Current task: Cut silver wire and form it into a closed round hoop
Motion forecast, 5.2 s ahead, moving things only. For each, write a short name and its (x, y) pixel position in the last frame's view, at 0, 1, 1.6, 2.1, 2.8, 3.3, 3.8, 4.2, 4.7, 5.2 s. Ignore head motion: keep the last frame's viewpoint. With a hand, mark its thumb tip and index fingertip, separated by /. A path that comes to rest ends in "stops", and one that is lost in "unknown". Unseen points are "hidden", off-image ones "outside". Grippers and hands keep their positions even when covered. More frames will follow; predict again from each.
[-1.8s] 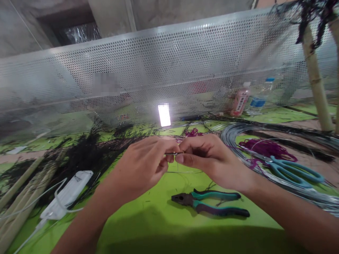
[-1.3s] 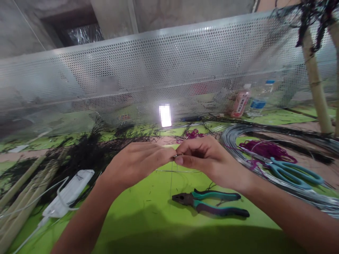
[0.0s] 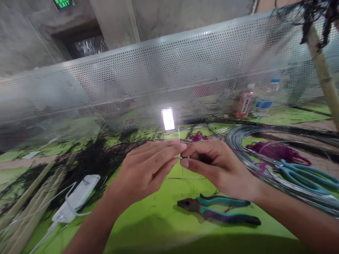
silver wire hoop with binding wire: (179, 157) (179, 161) (182, 158) (179, 160) (177, 163) (178, 163) (184, 157) (179, 161) (180, 161) (176, 171)
left hand: (173, 160)/(186, 153) (178, 161)/(176, 163) (172, 162)/(183, 157) (176, 161)/(177, 174) (179, 166)/(177, 165) (179, 162)/(175, 149) (168, 166)/(183, 159) (176, 164)/(176, 176) (179, 164)/(180, 161) (178, 163)/(176, 181)
right hand: (180, 166)/(183, 169) (178, 169)/(181, 174) (182, 168)/(188, 172) (180, 166)/(183, 172) (178, 174)/(179, 178) (179, 172)/(186, 176) (183, 167)/(187, 170) (180, 172)/(184, 176) (181, 165)/(184, 172) (175, 183)/(179, 186)

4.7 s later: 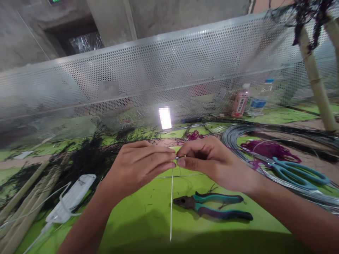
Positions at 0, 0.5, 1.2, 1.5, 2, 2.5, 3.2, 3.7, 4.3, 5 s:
silver wire hoop with binding wire: (175, 159) (170, 169) (174, 151) (178, 153) (174, 156) (178, 157) (174, 155) (173, 154) (179, 154) (174, 151)
left hand: (173, 163)/(175, 160) (172, 162)/(170, 179) (162, 161)/(166, 155) (163, 157)/(173, 159) (166, 157)/(173, 158) (166, 163)/(175, 158) (168, 153)/(167, 144) (170, 154)/(169, 160) (166, 162)/(176, 154) (169, 154)/(172, 152)
right hand: (175, 164)/(178, 171) (169, 182)/(173, 185) (176, 154)/(183, 163) (177, 157)/(186, 167) (176, 166)/(181, 166) (175, 164)/(182, 170) (173, 164)/(180, 169) (176, 162)/(178, 165) (177, 158)/(185, 165) (176, 162)/(172, 154)

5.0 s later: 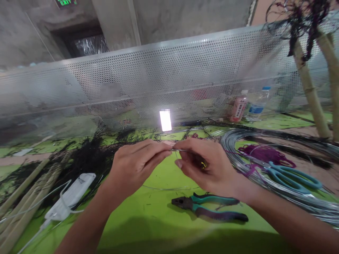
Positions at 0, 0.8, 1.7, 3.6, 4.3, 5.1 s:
silver wire hoop with binding wire: (175, 150) (149, 149) (143, 189) (144, 184) (145, 181) (140, 181)
yellow-handled needle-nose pliers: (203, 165) (203, 165) (215, 159) (205, 180) (205, 178) (196, 173)
left hand: (170, 153)/(173, 152) (161, 134)/(162, 137) (170, 176)/(177, 173) (174, 189)/(173, 165) (174, 187)/(177, 167) (171, 189)/(174, 168)
right hand: (176, 161)/(173, 153) (185, 145)/(177, 149) (209, 155)/(219, 158) (211, 182)/(201, 172) (208, 178)/(203, 171) (205, 173)/(194, 166)

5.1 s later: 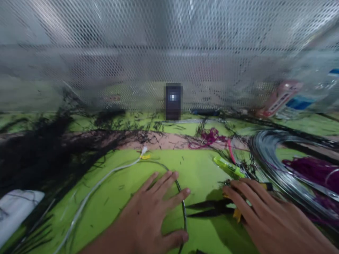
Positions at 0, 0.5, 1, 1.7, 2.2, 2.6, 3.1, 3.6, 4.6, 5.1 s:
silver wire hoop with binding wire: (127, 215) (129, 202) (125, 209) (138, 210) (136, 213) (134, 217) (135, 216) (134, 218) (133, 222) (135, 221)
yellow-handled needle-nose pliers: (233, 207) (230, 206) (227, 204) hidden hidden (248, 210) (240, 208) (242, 208) (244, 211) (242, 214)
left hand: (187, 240)/(190, 190) (174, 220)/(188, 189) (178, 233)/(187, 189) (189, 230)/(192, 188) (190, 231)/(194, 189) (191, 232)/(195, 191) (188, 226)/(195, 189) unknown

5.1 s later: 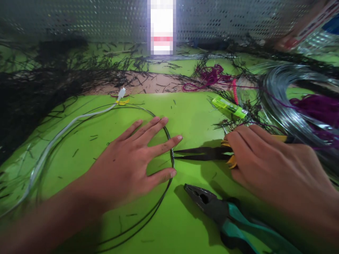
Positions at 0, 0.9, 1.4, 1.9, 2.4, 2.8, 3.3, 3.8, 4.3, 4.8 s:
silver wire hoop with binding wire: (106, 173) (92, 162) (99, 155) (69, 177) hidden hidden hidden hidden hidden hidden
yellow-handled needle-nose pliers: (228, 153) (216, 152) (228, 144) (242, 134) hidden hidden hidden hidden hidden hidden
left hand: (175, 170)/(182, 137) (164, 175)/(173, 138) (150, 158)/(170, 143) unknown
right hand: (249, 152)/(239, 157) (231, 151)/(209, 143) unknown

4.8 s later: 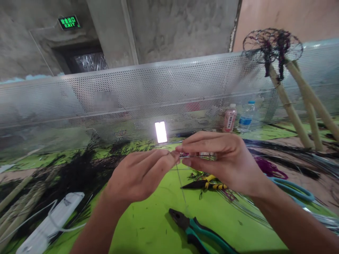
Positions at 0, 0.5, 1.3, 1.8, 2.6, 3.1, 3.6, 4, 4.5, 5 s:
silver wire hoop with binding wire: (180, 155) (180, 155) (185, 162) (188, 166) (179, 161) (179, 158) (188, 166) (185, 164) (186, 164) (192, 168)
left hand: (173, 163)/(174, 161) (174, 162)/(174, 158) (175, 174)/(180, 164) unknown
right hand: (183, 160)/(175, 151) (188, 159)/(180, 157) (185, 162)/(188, 158) (190, 177)/(185, 162) (184, 163)/(176, 157) (186, 164)/(180, 158) (189, 178)/(194, 177) (191, 162)/(192, 172) (189, 170)/(185, 161) (197, 171)/(194, 167)

